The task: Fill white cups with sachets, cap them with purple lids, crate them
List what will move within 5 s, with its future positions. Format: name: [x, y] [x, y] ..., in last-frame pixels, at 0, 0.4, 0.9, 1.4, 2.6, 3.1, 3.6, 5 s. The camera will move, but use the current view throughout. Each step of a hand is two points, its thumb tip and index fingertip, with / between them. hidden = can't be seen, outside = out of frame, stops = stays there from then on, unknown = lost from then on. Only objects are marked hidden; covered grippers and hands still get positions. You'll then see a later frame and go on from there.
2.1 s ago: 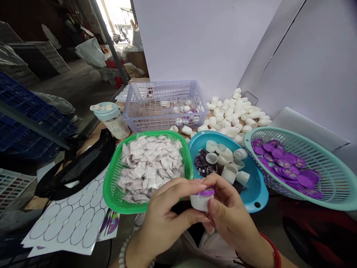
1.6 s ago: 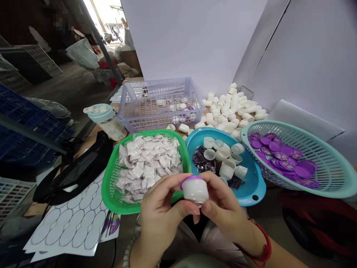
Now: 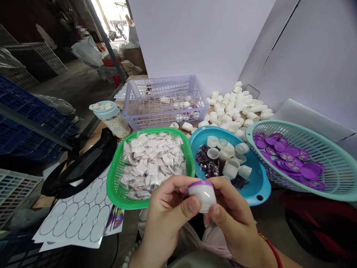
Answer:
white cup with purple lid: [202, 196] [204, 158] hidden hidden hidden hidden hidden hidden
white plastic cup: [174, 126] [174, 126] [174, 126] [174, 126] hidden [193, 181] [216, 197] [201, 228]
translucent plastic cup: hidden hidden hidden hidden hidden [199, 175] [226, 190] [252, 185]
left hand: [204, 195]/[200, 183] [182, 186]/[174, 157] [161, 194]/[167, 184] [163, 203]/[170, 196] [165, 203]/[170, 196] [198, 188]/[196, 166] [224, 207]/[218, 180] [194, 193]/[205, 219]
right hand: [208, 202]/[199, 198] [202, 165]/[200, 150] [199, 113]/[195, 97] [192, 120]/[188, 109] unknown

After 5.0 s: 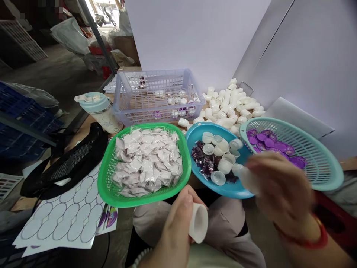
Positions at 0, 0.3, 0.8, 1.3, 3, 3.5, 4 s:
white plastic cup: [198, 223] [204, 235] [192, 235] [158, 187] hidden hidden hidden
dark sachet: hidden hidden [176, 156] [161, 148] hidden hidden hidden
left hand: [192, 189]/[202, 214] [203, 210]/[207, 226] [194, 226]/[199, 229] [131, 183]/[149, 176] unknown
right hand: [254, 178]/[240, 173] [208, 163]/[200, 162] [178, 158]/[181, 158] [160, 149]/[157, 138] unknown

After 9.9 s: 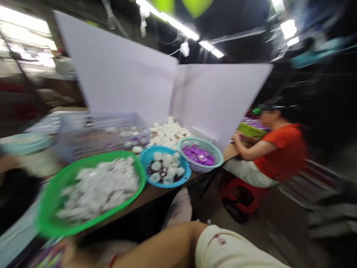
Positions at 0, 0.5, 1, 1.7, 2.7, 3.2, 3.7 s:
purple sticker sheets: hidden outside hidden hidden [136, 193] [145, 198] [155, 210]
white sticker backing sheets: [20, 231] outside outside outside outside stops

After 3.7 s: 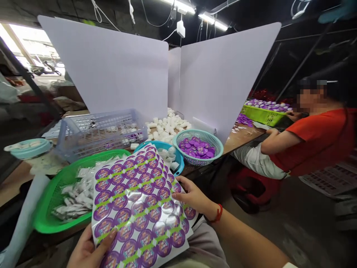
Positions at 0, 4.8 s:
white sticker backing sheets: [22, 223] [149, 182]
left hand: [120, 226]/[105, 208] [108, 195]/[115, 180]
right hand: [169, 198]/[169, 181] [165, 165]/[165, 156]

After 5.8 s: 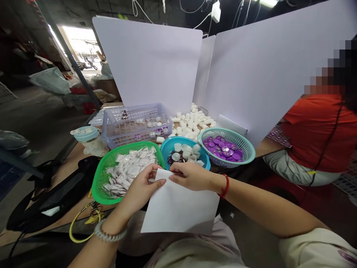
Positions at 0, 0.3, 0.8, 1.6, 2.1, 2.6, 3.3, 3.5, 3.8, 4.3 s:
white sticker backing sheets: [181, 205] [186, 208] [173, 201] [227, 115] [232, 124] [235, 127] stops
translucent plastic cup: hidden hidden [173, 168] [173, 168] [173, 168] [176, 169] [172, 155] [151, 156] [131, 173] [152, 159]
purple lid: hidden hidden hidden hidden hidden hidden [218, 145] [198, 148] hidden hidden
left hand: [168, 178]/[162, 173] [172, 181]/[170, 183] [151, 177]/[156, 182] [153, 161]/[155, 160] [168, 159]/[169, 160] [180, 165]/[183, 160] [179, 155]/[173, 152] [159, 152]/[157, 150] [139, 169]/[139, 167] [151, 170]/[152, 168]
right hand: [170, 177]/[171, 176] [172, 181]/[178, 184] [193, 174]/[195, 180] [245, 108]/[244, 109] [240, 120]/[242, 120] [221, 160]/[217, 149] [216, 141]/[211, 134] [199, 149]/[193, 150] [179, 168]/[181, 166] [183, 162]/[180, 163]

